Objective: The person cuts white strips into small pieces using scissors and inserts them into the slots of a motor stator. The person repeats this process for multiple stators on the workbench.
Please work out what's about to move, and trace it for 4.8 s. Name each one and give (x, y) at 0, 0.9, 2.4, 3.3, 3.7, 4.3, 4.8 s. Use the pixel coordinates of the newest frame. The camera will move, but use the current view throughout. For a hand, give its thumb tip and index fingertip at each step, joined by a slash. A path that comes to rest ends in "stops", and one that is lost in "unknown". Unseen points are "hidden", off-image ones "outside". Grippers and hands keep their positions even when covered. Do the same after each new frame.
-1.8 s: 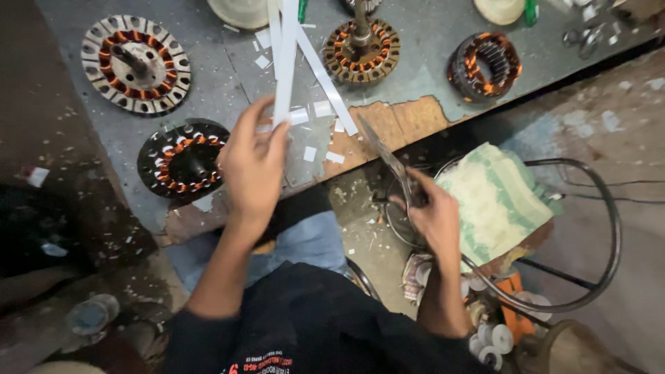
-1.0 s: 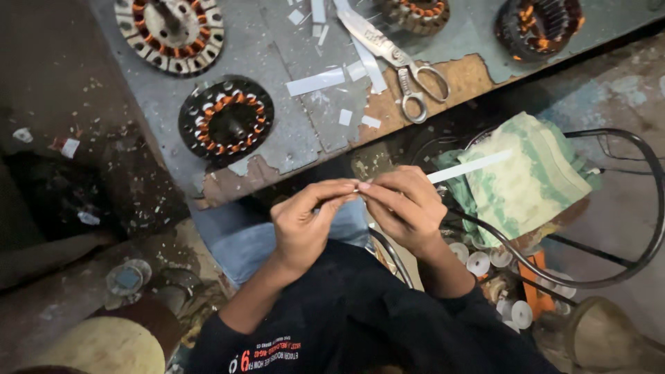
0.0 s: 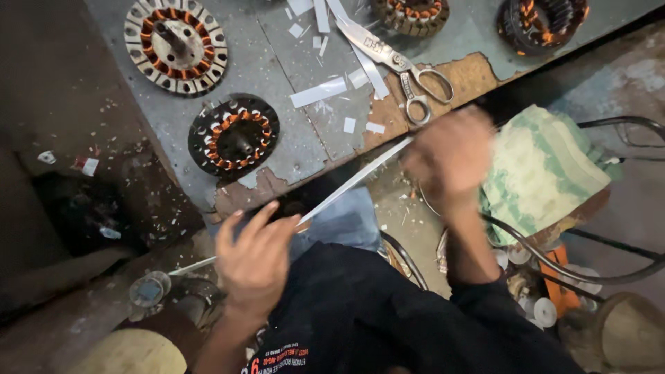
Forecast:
large metal scissors: (399, 62) (399, 62) (441, 89) (366, 238) (356, 230) (358, 222) (336, 120)
long white strip: (312, 213) (377, 207) (327, 134) (384, 121) (375, 129) (365, 104) (365, 104)
small white strip piece: hidden hidden hidden hidden hidden (285, 193) (303, 212)
left hand: (285, 229)/(288, 218) (302, 197)/(299, 181) (187, 255)/(181, 253) (292, 198)/(287, 183) (293, 197)/(281, 180) (286, 200)/(282, 185) (293, 212)/(297, 204)
right hand: (414, 143)/(423, 136) (338, 199)/(337, 179) (445, 123)/(456, 73) (377, 279)/(369, 229) (361, 275)/(352, 223) (360, 262)/(348, 223) (342, 164)/(330, 131)

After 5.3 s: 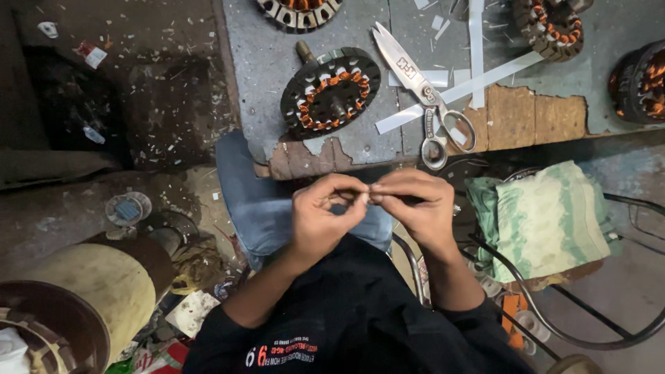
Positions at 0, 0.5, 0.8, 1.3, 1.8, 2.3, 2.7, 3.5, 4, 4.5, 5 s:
black stator with copper windings: (331, 93) (331, 93) (328, 101) (329, 111) (336, 125) (340, 146) (338, 138) (325, 94) (317, 88) (335, 86) (339, 129)
small white strip piece: (369, 194) (390, 157) (354, 113) (338, 107) (344, 120) (350, 148) (343, 140) (321, 62) (313, 57) (281, 48) (254, 41)
left hand: (363, 200)/(362, 187) (318, 127)/(282, 102) (307, 101)/(305, 74) (329, 131)/(321, 104) (332, 140)/(322, 117) (339, 167)/(331, 144) (331, 156)/(320, 133) (308, 90)/(308, 58) (314, 76)/(303, 51) (315, 59)/(324, 42) (250, 33)/(245, 14)
right hand: (378, 195)/(377, 184) (392, 161)/(402, 148) (358, 124)/(367, 109) (341, 115)/(353, 105) (344, 146)/(390, 61) (349, 163)/(382, 83) (344, 154)/(372, 71) (327, 85)/(343, 32) (336, 74)/(347, 29) (333, 66)/(351, 21) (335, 144)/(360, 120)

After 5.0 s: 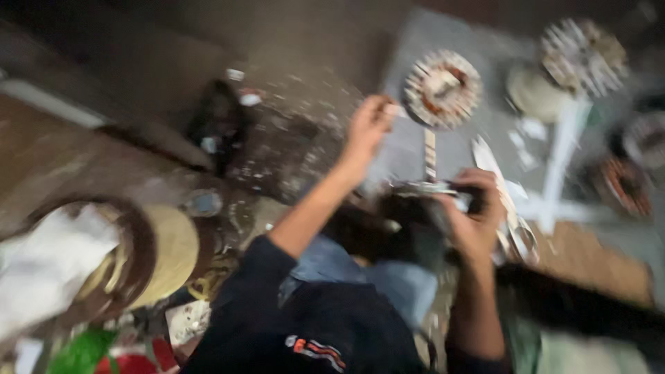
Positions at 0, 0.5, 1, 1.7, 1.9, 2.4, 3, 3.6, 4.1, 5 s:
large metal scissors: (501, 197) (501, 197) (505, 199) (515, 232) (478, 202) (416, 236) (483, 289) (400, 230) (504, 235) (527, 244)
long white strip: (556, 211) (556, 211) (556, 211) (556, 211) (556, 211) (467, 203) (490, 216) (509, 210) (529, 176) (542, 229)
black stator with copper windings: (431, 189) (479, 150) (496, 117) stops
small white strip piece: (395, 110) (534, 104) (452, 159) (370, 214) (370, 220) (377, 219) hidden hidden hidden hidden
left hand: (397, 104)/(397, 93) (526, 93)/(530, 93) (560, 89)/(567, 86) (365, 215)/(368, 208) (367, 220)/(372, 213) (375, 218)/(376, 212) (372, 236)/(373, 226) (386, 241)/(382, 232) (392, 210)/(394, 201) (428, 243)/(437, 236)
right hand: (432, 192)/(461, 180) (462, 200)/(476, 182) (502, 237)/(516, 213) (481, 229)/(513, 223) (460, 220)/(497, 202) (397, 255)/(425, 229) (439, 281)/(464, 267) (430, 287)/(402, 227) (462, 237)/(509, 214) (452, 242)/(500, 235)

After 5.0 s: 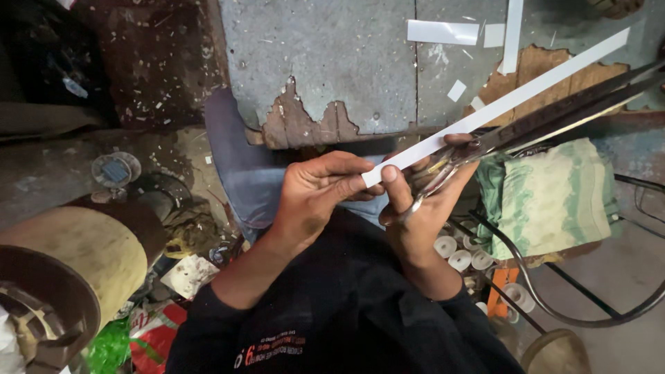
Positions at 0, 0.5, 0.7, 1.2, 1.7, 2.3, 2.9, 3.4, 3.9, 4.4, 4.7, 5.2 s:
large metal scissors: (478, 145) (470, 148) (472, 156) (383, 230) (354, 202) (416, 179) (368, 144) (458, 178) (464, 163) (466, 163) (465, 168) (380, 225)
long white strip: (497, 107) (481, 115) (491, 122) (465, 100) (447, 108) (441, 116) (396, 107) (505, 122) (470, 123) (459, 124) (464, 123) (442, 104)
left hand: (359, 180)/(369, 167) (363, 183)/(372, 170) (362, 190)/(360, 146) (333, 157)/(330, 142) (342, 166)/(342, 153) (315, 141)/(315, 124) (301, 157)/(297, 145) (350, 185)/(354, 170) (350, 197)/(361, 179) (351, 200)/(358, 184) (351, 201)/(356, 173) (332, 167)/(330, 152)
right hand: (388, 172)/(446, 139) (386, 172)/(448, 135) (385, 168)/(450, 145) (369, 266)/(382, 205) (358, 260)/(350, 192) (383, 211)/(413, 166) (354, 179)/(400, 133) (378, 175)/(434, 160) (384, 178)/(436, 154) (382, 189)/(433, 155) (380, 186)/(432, 159) (370, 253)/(380, 199)

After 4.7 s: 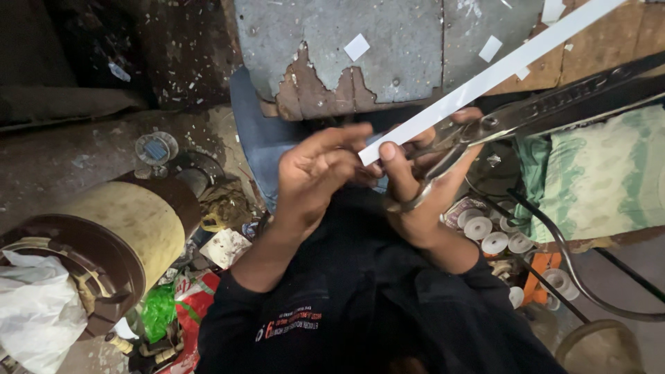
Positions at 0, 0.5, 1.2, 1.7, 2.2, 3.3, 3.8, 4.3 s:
large metal scissors: (486, 125) (397, 196) (374, 171) (433, 159) (388, 136) (476, 122) (392, 198) (374, 171)
long white strip: (490, 77) (466, 57) (450, 70) (474, 73) (428, 63) (503, 80) (464, 64) (462, 62)
left hand: (358, 164)/(363, 134) (340, 129)/(338, 113) (354, 139)/(351, 125) (335, 122)/(335, 103) (322, 140)/(323, 127) (359, 163)/(361, 126) (341, 130)/(339, 112) (347, 132)/(346, 118)
right hand: (390, 147)/(449, 116) (386, 225)/(397, 169) (378, 229)/(369, 168) (400, 190)/(419, 138) (365, 165)/(409, 113) (384, 141)/(448, 115) (385, 244)/(391, 180) (378, 227)/(368, 163)

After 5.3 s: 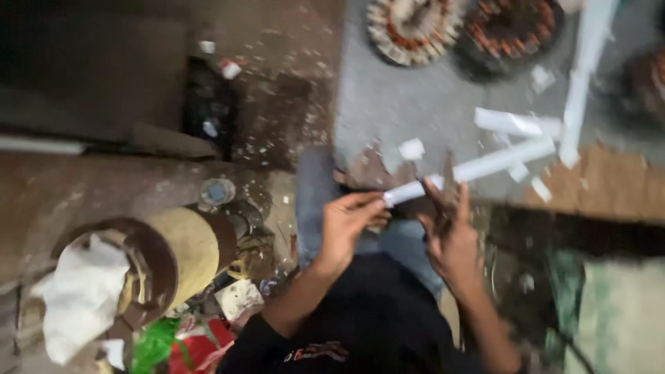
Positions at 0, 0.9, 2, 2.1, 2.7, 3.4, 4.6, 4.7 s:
large metal scissors: (448, 197) (517, 187) (432, 259) (428, 251) (417, 234) (446, 192) (504, 197) (505, 197)
long white strip: (473, 169) (522, 166) (504, 153) (499, 158) (505, 155) (470, 156) (521, 175) (519, 173)
small white strip piece: hidden hidden hidden hidden (406, 191) (388, 202) hidden hidden
left hand: (378, 202)/(382, 194) (412, 203)/(421, 190) (398, 195)/(398, 182) (401, 197)/(401, 184) (401, 192)/(399, 179) (380, 206)/(385, 198) (413, 204)/(421, 192) (415, 207)/(421, 194)
right hand: (422, 218)/(468, 185) (440, 191)/(492, 176) (427, 314)/(431, 250) (426, 310)/(427, 244) (414, 276)/(413, 228) (421, 212)/(471, 172) (439, 200)/(498, 183) (441, 201)/(499, 184)

